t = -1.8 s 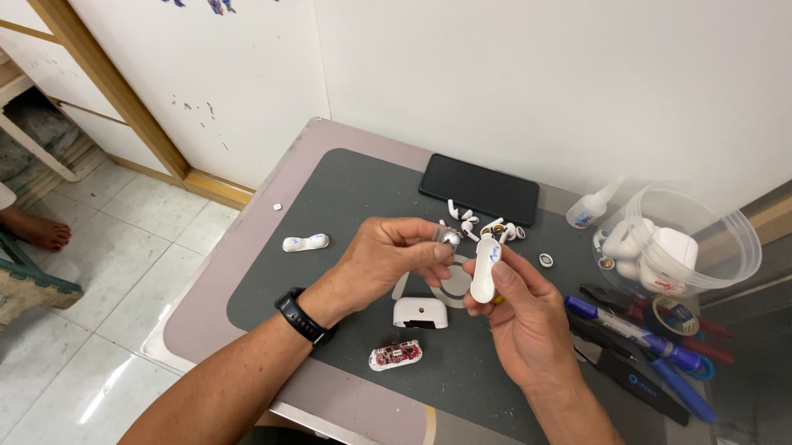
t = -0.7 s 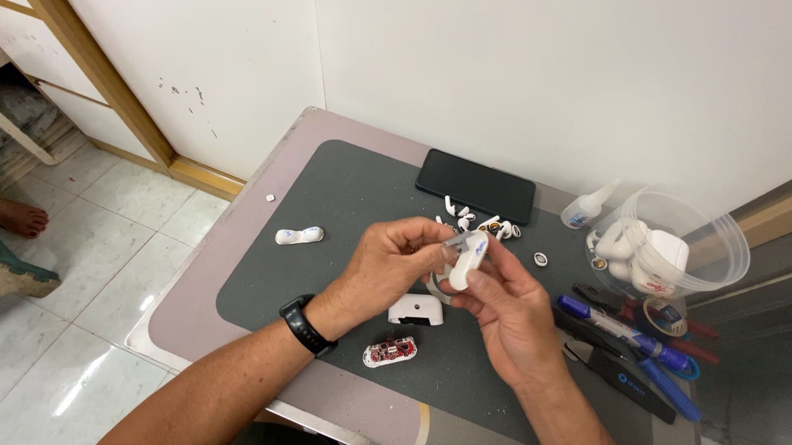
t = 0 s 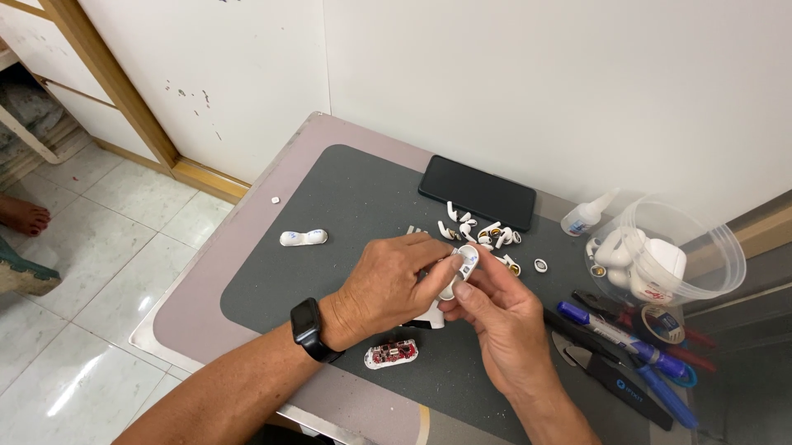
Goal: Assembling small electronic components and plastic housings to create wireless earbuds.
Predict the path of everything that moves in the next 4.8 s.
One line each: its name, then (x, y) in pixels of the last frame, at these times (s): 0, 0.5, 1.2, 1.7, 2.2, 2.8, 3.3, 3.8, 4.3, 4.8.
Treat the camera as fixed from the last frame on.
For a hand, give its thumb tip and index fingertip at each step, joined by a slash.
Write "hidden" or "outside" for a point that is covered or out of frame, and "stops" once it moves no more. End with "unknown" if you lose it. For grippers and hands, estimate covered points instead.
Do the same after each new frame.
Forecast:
white earbud case lid shell: (459, 271) (462, 271) (462, 270) (462, 275) (471, 282) (468, 274) (470, 275) (469, 272) stops
small metal hinge: (455, 258) (460, 266) (460, 268) (459, 273) (465, 278) (467, 271) (463, 273) (464, 271) stops
left hand: (456, 256)/(442, 272) (454, 264)/(455, 279) (454, 258)/(460, 267) (455, 269)/(449, 281) (459, 285)/(476, 284) (456, 274)/(469, 261) (460, 272)/(460, 267) (463, 274)/(465, 262) (460, 270)/(472, 263) (455, 268)/(470, 265)

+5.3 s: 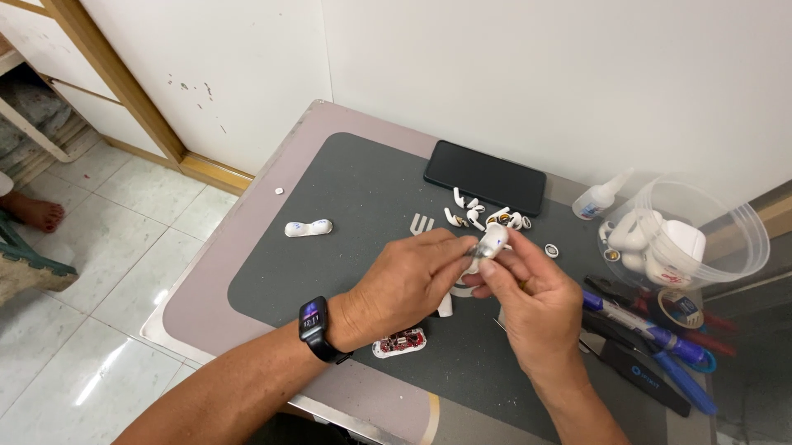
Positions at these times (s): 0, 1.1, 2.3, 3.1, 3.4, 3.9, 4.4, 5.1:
white earbud case lid shell: (489, 245) (477, 256) (464, 264) (470, 261) (475, 263) (470, 262) (476, 261) (494, 262)
small metal hinge: (479, 251) (476, 248) (462, 259) (471, 257) (472, 260) (470, 258) (473, 259) (493, 262)
left hand: (465, 258)/(478, 247) (468, 249)/(474, 253) (459, 267)/(454, 271) (468, 260)/(481, 255) (469, 268)/(481, 256) (468, 264)/(478, 264) (473, 266)/(469, 272) (478, 286)/(494, 246)
right hand: (486, 266)/(504, 225) (477, 276)/(493, 231) (469, 283)/(474, 243) (475, 279)/(484, 233) (479, 276)/(481, 234) (475, 277)/(479, 235) (479, 271)/(475, 235) (498, 266)/(480, 250)

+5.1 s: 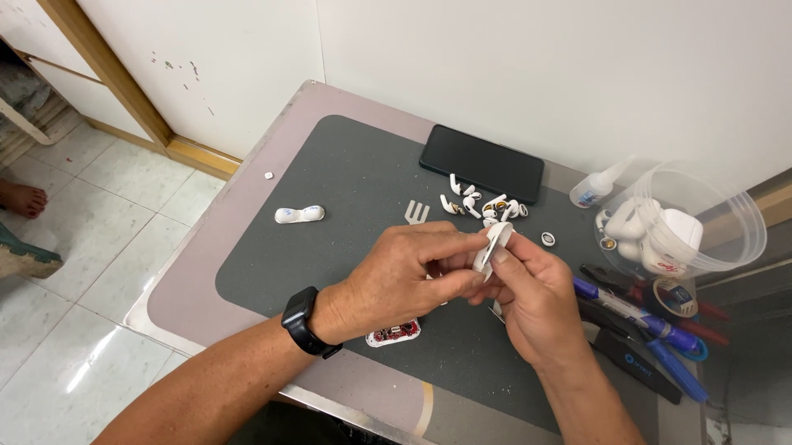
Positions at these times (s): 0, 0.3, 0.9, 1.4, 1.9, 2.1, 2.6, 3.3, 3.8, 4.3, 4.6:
white earbud case lid shell: (493, 250) (489, 254) (501, 243) (490, 254) (502, 256) (503, 257) (494, 249) (486, 249) (477, 244) stops
small metal hinge: (491, 250) (494, 255) (502, 248) (490, 266) (497, 268) (500, 270) (494, 261) (483, 244) (474, 239) (472, 239) (465, 240)
left hand: (476, 275)/(493, 233) (481, 288)/(494, 236) (487, 275)/(494, 260) (490, 271)/(482, 232) (490, 268)/(493, 239) (491, 270)/(487, 253) (501, 277)/(490, 241) (467, 243)/(485, 245) (463, 242)/(468, 253) (463, 241)/(466, 249) (453, 246)/(458, 253)
right hand: (496, 254)/(478, 237) (493, 254)/(470, 241) (501, 250)/(485, 233) (497, 260)/(476, 237) (502, 266)/(488, 244) (505, 268)/(494, 244) (498, 255)/(481, 235) (485, 252)/(484, 224) (475, 264)/(476, 222) (475, 264)/(476, 226) (473, 268)/(470, 231)

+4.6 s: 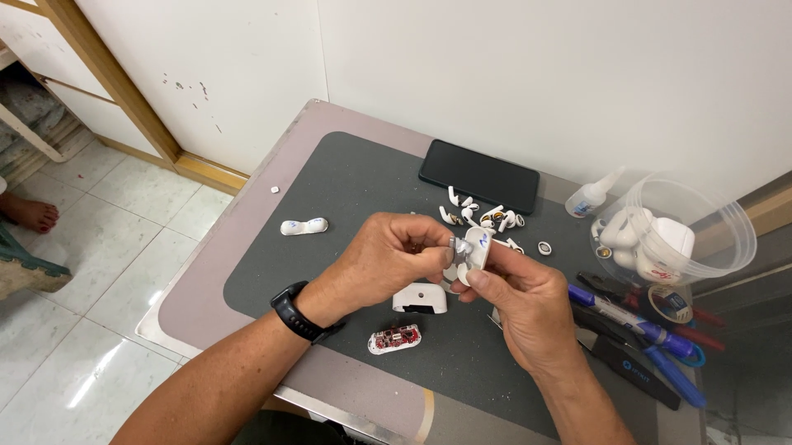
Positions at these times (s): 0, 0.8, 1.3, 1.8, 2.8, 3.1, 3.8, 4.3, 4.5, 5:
white earbud case lid shell: (474, 255) (470, 258) (462, 258) (466, 264) (485, 269) (489, 271) (478, 264) (477, 276) (472, 268) (476, 262)
small metal hinge: (460, 248) (463, 253) (457, 255) (460, 257) (495, 268) (499, 272) (473, 264) (486, 279) (475, 274) (475, 257)
left hand: (449, 254)/(454, 261) (453, 259)/(455, 266) (444, 260)/(438, 267) (449, 264)/(439, 273) (474, 287)/(463, 282) (472, 277)/(444, 278) (475, 281)/(469, 261) (484, 302)/(476, 267) (485, 288)/(467, 262) (465, 261)/(485, 247)
right hand: (469, 275)/(466, 240) (465, 282)/(464, 244) (470, 273)/(460, 244) (466, 277)/(464, 240) (491, 272)/(466, 246) (496, 271)/(467, 245) (481, 265)/(467, 244) (485, 273)/(462, 257) (480, 272)/(463, 247) (475, 269)/(477, 227)

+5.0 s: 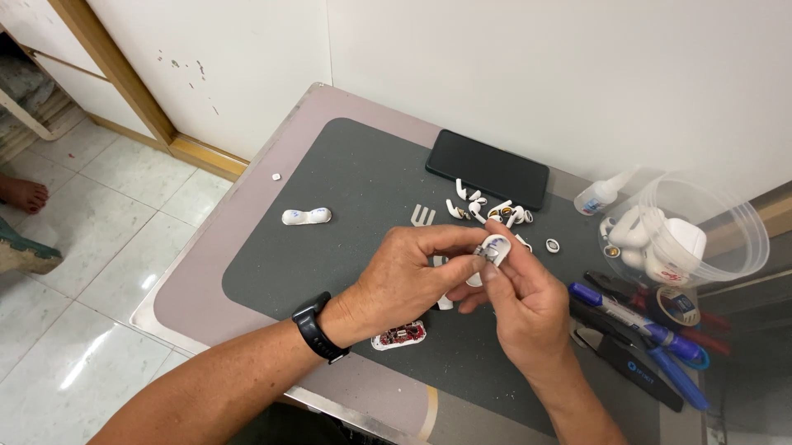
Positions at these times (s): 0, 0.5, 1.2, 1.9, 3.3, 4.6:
white earbud case lid shell: (489, 258) (488, 259) (507, 264) (475, 259) (465, 259) (483, 243)
small metal hinge: (488, 253) (487, 253) (517, 265) (471, 257) (465, 255) (486, 243)
white lid insert with blue marks: (307, 216) (307, 216) (307, 216) (307, 216) (307, 216) (331, 235)
left hand: (479, 257)/(500, 244) (476, 258)/(496, 241) (498, 277)/(508, 240) (474, 241)/(487, 254) (462, 239)/(446, 274) (310, 238)/(323, 220)
right hand: (486, 266)/(489, 222) (490, 264)/(485, 223) (503, 261)/(472, 232) (479, 271)/(481, 221) (469, 283)/(475, 225) (494, 253)/(498, 225)

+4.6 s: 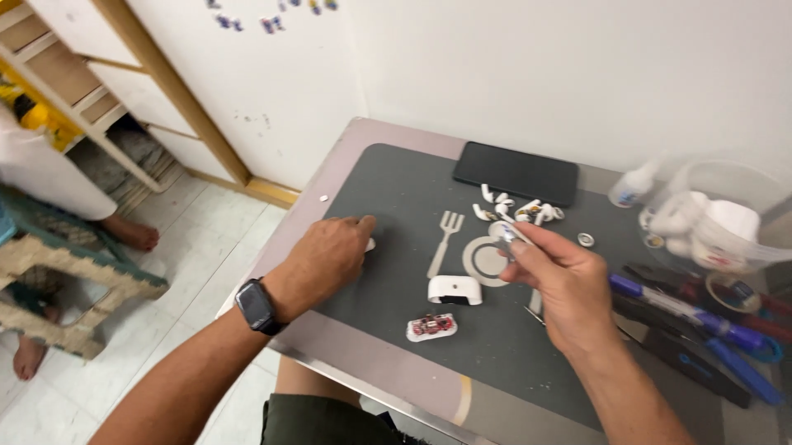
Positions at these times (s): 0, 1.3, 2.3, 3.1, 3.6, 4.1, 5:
white earbud case lid shell: (505, 240) (509, 239) (508, 227) (507, 224) (508, 234) (501, 235) (509, 235)
small metal hinge: (507, 240) (505, 246) (502, 223) hidden hidden (492, 243) (500, 246)
white lid insert with blue marks: (369, 244) (509, 222) (493, 201) (494, 214) (508, 227) (501, 228) hidden
left hand: (352, 248)/(363, 232) (494, 226)/(507, 201) (505, 234)/(486, 238) (503, 241)/(509, 256) (492, 217)/(485, 175) (485, 209)/(499, 202) (492, 235)/(508, 213)
right hand: (516, 249)/(519, 223) (535, 239)/(512, 225) (528, 241)/(517, 216) (517, 247)/(512, 220) (530, 240)/(516, 222) (517, 243)/(512, 219) (510, 252)/(513, 229)

